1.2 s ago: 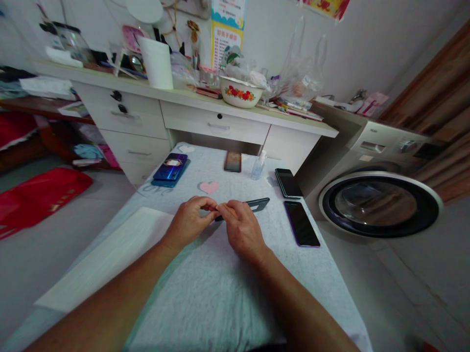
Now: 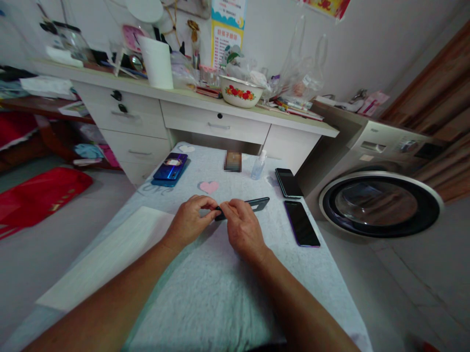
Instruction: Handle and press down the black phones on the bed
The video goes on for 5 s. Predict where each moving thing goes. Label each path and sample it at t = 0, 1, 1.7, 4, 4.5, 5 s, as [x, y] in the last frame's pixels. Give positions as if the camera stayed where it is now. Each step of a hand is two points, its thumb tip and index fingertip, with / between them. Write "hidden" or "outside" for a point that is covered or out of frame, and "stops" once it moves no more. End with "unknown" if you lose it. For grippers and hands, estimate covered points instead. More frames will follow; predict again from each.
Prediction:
right hand: [228, 215]/[217, 206] [229, 215]/[218, 205] [253, 208]/[241, 200] unknown

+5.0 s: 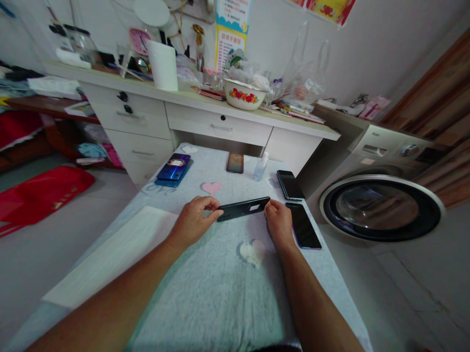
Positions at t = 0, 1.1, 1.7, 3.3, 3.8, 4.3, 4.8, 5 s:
small orange cloth: hidden hidden hidden hidden [274, 196] [274, 194] [266, 194] [262, 196]

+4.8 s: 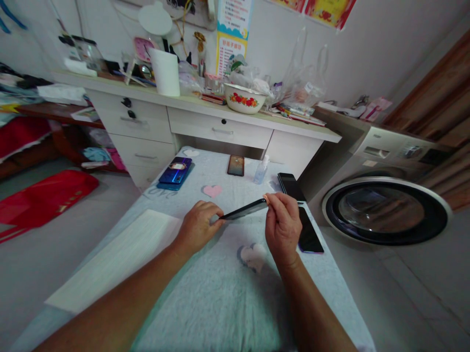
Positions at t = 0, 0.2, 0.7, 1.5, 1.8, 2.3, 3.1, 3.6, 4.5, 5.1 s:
small orange cloth: [267, 198] [262, 200] [250, 206] [257, 204] [257, 202] [246, 207] [244, 207] [254, 204] [257, 205] [255, 208]
left hand: [224, 220]/[223, 220] [226, 220]/[225, 219] [233, 223]/[230, 220] [233, 219]/[230, 222] [233, 218]/[230, 221] [234, 218]/[231, 220] [232, 218]/[230, 221] [232, 218]/[230, 220] [230, 216]/[229, 218] [235, 221]/[235, 219]
right hand: [272, 207]/[264, 194] [268, 209]/[261, 196] [258, 213]/[249, 203] [265, 211]/[255, 199] [265, 211]/[256, 198] [254, 217]/[246, 202] [252, 219]/[246, 202] [262, 214]/[255, 199] [258, 208]/[252, 201] [260, 211]/[252, 207]

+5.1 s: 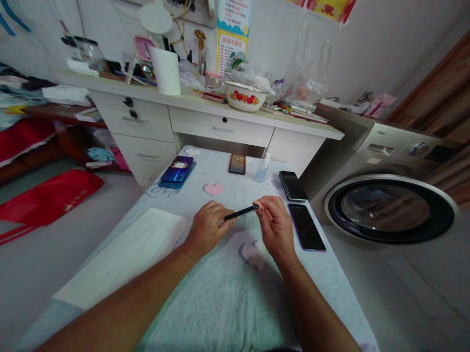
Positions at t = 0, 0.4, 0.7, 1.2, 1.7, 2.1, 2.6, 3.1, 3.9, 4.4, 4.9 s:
small orange cloth: [256, 206] [255, 208] [253, 210] [250, 213] [240, 216] [237, 216] [258, 204] [231, 214] [266, 198] [267, 202] [269, 206]
left hand: [237, 219]/[237, 217] [234, 223]/[229, 211] [232, 222]/[232, 220] [237, 226]/[233, 227] [234, 224]/[232, 226] [233, 223]/[230, 225] [231, 222]/[228, 225] [230, 219]/[227, 224] [230, 220]/[226, 223] [229, 219]/[226, 223] [229, 217]/[229, 218]
right hand: [261, 209]/[254, 205] [260, 211]/[252, 207] [258, 212]/[249, 210] [254, 214]/[245, 212] [244, 218]/[235, 216] [243, 220]/[232, 215] [261, 205]/[254, 203] [239, 219]/[228, 215] [269, 197]/[264, 195] unknown

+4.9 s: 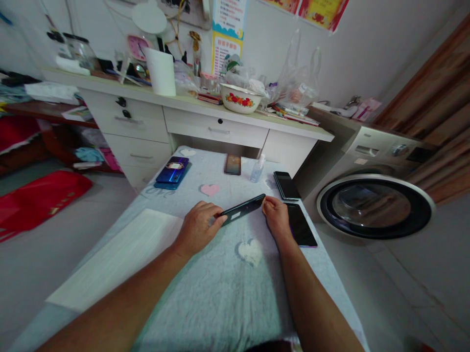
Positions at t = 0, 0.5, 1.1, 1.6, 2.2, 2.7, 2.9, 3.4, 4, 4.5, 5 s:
black phone: [240, 210] [240, 210] [240, 210] [240, 211] [243, 212] [249, 220] [251, 223] [255, 229] [259, 232] [262, 234] [285, 232]
small orange cloth: [264, 205] [264, 205] [263, 206] [263, 209] [256, 223] [258, 236] [256, 244] [263, 251] [271, 255] [274, 258] [307, 253]
left hand: [225, 216]/[225, 218] [225, 217]/[226, 218] [225, 216]/[225, 218] [223, 219]/[224, 218] [227, 222]/[228, 221] [237, 235]/[239, 234] [241, 241]/[242, 240] [247, 252]/[239, 238] [239, 251]/[241, 243] [249, 246]/[247, 237] [274, 252]/[273, 241]

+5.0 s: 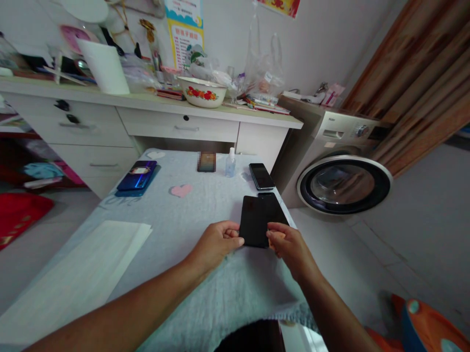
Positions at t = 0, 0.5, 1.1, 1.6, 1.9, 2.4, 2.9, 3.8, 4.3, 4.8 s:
black phone: [254, 221] [274, 215] [274, 213] stops
glossy blue-purple phone: [137, 176] [137, 176] [137, 176] [137, 176] [137, 176] [137, 176] [137, 176] [139, 175] [141, 176] [172, 179]
small orange cloth: [277, 238] [294, 234] [293, 230] [290, 232] [291, 231] [284, 217] [221, 207] [218, 217] stops
left hand: [244, 242]/[245, 231] [269, 234]/[266, 227] [271, 236]/[271, 231] [270, 236]/[270, 232] [270, 234]/[270, 230] [269, 235]/[270, 227] [207, 225]/[211, 223] [152, 184]/[127, 182] [153, 183]/[130, 182] [168, 181]/[166, 187]
right hand: [265, 232]/[265, 226] [285, 223]/[281, 219] [289, 222]/[280, 220] [290, 223]/[281, 221] [290, 222]/[281, 220] [279, 210]/[277, 205] [222, 209]/[218, 203] [218, 217]/[212, 216] stops

